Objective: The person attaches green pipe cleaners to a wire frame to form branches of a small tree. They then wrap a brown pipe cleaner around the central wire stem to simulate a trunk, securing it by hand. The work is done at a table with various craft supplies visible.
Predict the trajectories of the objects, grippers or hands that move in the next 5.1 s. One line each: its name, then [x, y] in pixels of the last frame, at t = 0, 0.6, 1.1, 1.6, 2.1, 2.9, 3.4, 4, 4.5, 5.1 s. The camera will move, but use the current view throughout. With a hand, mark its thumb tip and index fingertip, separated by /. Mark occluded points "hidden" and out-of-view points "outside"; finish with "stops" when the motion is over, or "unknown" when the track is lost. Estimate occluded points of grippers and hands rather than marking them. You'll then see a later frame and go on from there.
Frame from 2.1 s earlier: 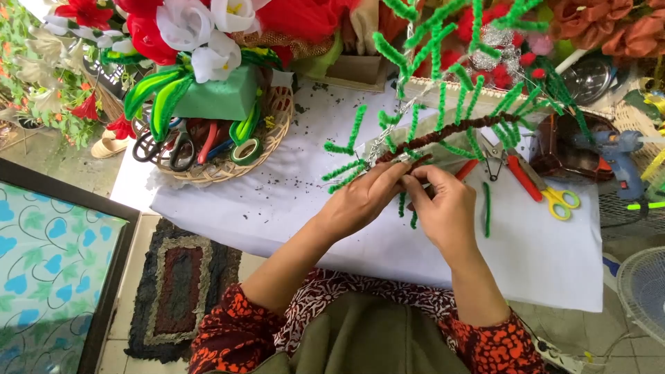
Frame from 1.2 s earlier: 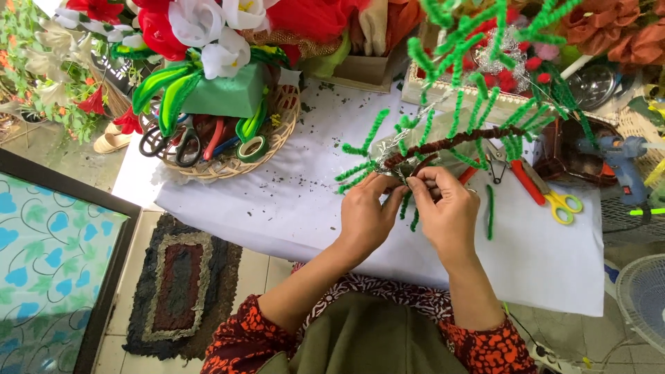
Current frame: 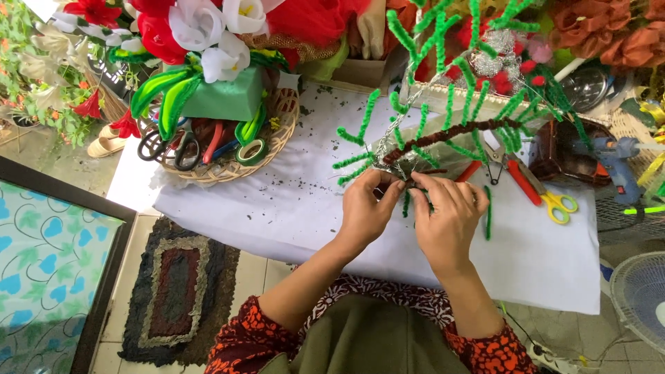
pipe cleaner wire tree on a foam base: [436, 136] [436, 139] [438, 139] [440, 137] [449, 140] [441, 135] [440, 135] [437, 136] [441, 140] [441, 141]
left hand: [401, 183]/[397, 186] [404, 189]/[400, 184] [403, 188]/[400, 186] [410, 179]/[406, 188] [414, 183]/[407, 190] [411, 177]/[408, 180] stops
right hand: [413, 186]/[414, 176] [412, 187]/[412, 180] [413, 191]/[416, 177] [423, 186]/[416, 181] [425, 186]/[423, 185] [418, 189]/[419, 184] [412, 204]/[420, 187] [411, 206]/[417, 181] [416, 206]/[421, 179] [410, 209]/[415, 189]

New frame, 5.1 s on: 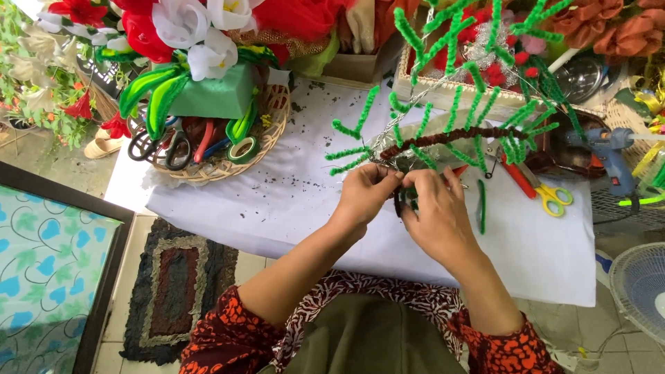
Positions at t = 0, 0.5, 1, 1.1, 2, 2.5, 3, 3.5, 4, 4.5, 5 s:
right hand: [403, 205]/[408, 186] [408, 175]/[416, 178] [410, 173]/[417, 176] [411, 175]/[418, 178] [410, 187]/[411, 167] [406, 194]/[406, 182] [401, 191]/[401, 184] [389, 203]/[403, 184] [399, 202]/[406, 177] [392, 185]/[395, 184] [401, 171]/[411, 173]

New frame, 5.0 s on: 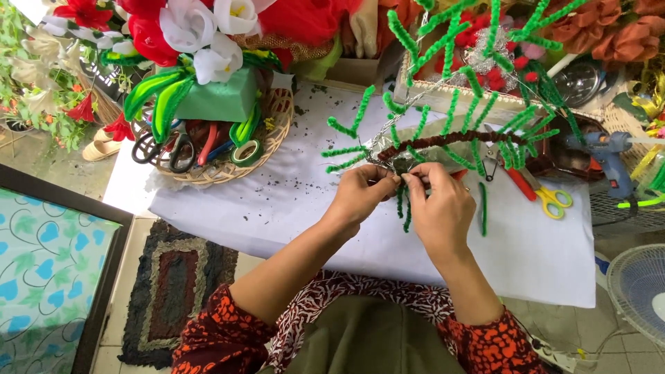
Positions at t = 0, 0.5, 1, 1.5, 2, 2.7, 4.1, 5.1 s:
right hand: [406, 174]/[416, 176] [412, 184]/[431, 160] [395, 217]/[403, 196] [387, 219]/[394, 192] [409, 201]/[412, 178] [414, 189]/[409, 174] [405, 188]/[404, 183] [407, 178]/[411, 176]

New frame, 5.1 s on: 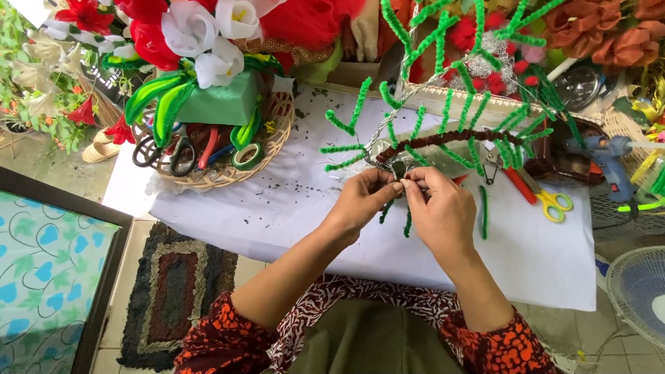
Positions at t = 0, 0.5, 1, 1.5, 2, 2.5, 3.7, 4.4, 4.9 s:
right hand: [407, 181]/[411, 180] [407, 193]/[408, 179] [407, 199]/[409, 190] [406, 205]/[411, 178] [402, 195]/[407, 188] [410, 186]/[409, 185] [405, 189]/[409, 184] [403, 195]/[407, 186] [434, 217]/[434, 211]

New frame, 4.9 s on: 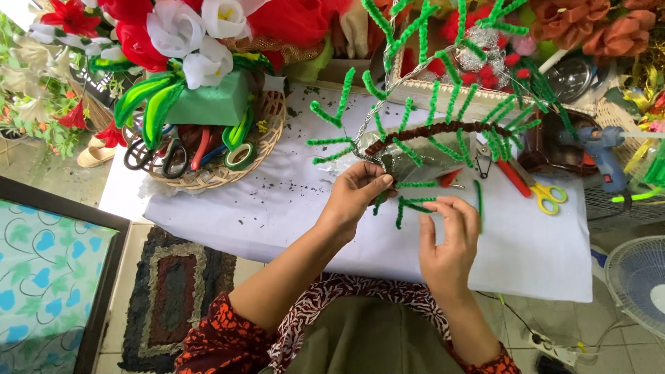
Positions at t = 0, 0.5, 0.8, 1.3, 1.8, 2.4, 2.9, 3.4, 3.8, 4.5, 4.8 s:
pipe cleaner wire tree on a foam base: [415, 131] [417, 124] [418, 126] [418, 131] [414, 136] [408, 111] [406, 86] [412, 81] [411, 89] [414, 91] [415, 100]
left hand: [391, 176]/[386, 177] [389, 173]/[385, 172] [375, 167]/[384, 172] [387, 174]/[385, 174] [370, 173]/[369, 173] [359, 124]/[360, 124] [356, 97]/[357, 105] [353, 96]/[350, 110] [354, 100]/[349, 116] [345, 108]/[349, 118] [346, 108]/[348, 119]
right hand: [427, 212]/[427, 206] [424, 213]/[427, 204] [430, 216]/[435, 207] [452, 205]/[469, 190] [424, 184]/[476, 149] [417, 162]/[464, 127] [419, 146]/[461, 118] [432, 146]/[466, 118] [432, 150]/[464, 125] [426, 146]/[461, 124] [442, 169]/[474, 145]

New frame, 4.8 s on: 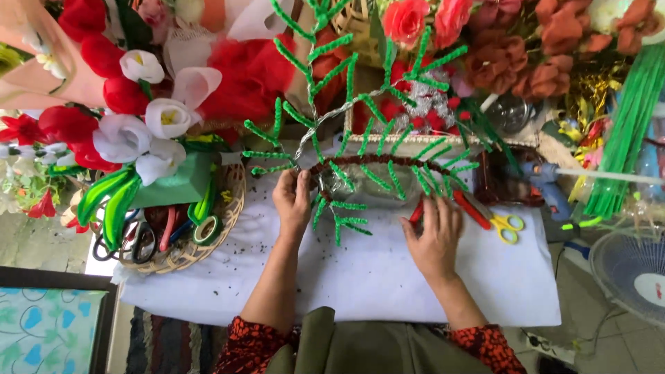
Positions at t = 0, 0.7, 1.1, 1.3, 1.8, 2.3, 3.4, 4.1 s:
pipe cleaner wire tree on a foam base: [366, 157] [355, 154] [358, 161] [358, 161] [362, 154] [367, 153] [373, 142] [368, 145]
left hand: [302, 172]/[306, 181] [300, 171]/[304, 183] [300, 180]/[305, 192] [299, 180]/[305, 195] [305, 170]/[310, 186] [308, 165]/[312, 180] [319, 161]/[320, 165] [361, 296]/[366, 287]
right hand: [399, 219]/[424, 195] [405, 223]/[429, 201] [405, 225]/[432, 201] [405, 224]/[430, 201] [406, 223]/[430, 201] [407, 223]/[429, 202] [400, 223]/[421, 198] [403, 254]/[399, 251]

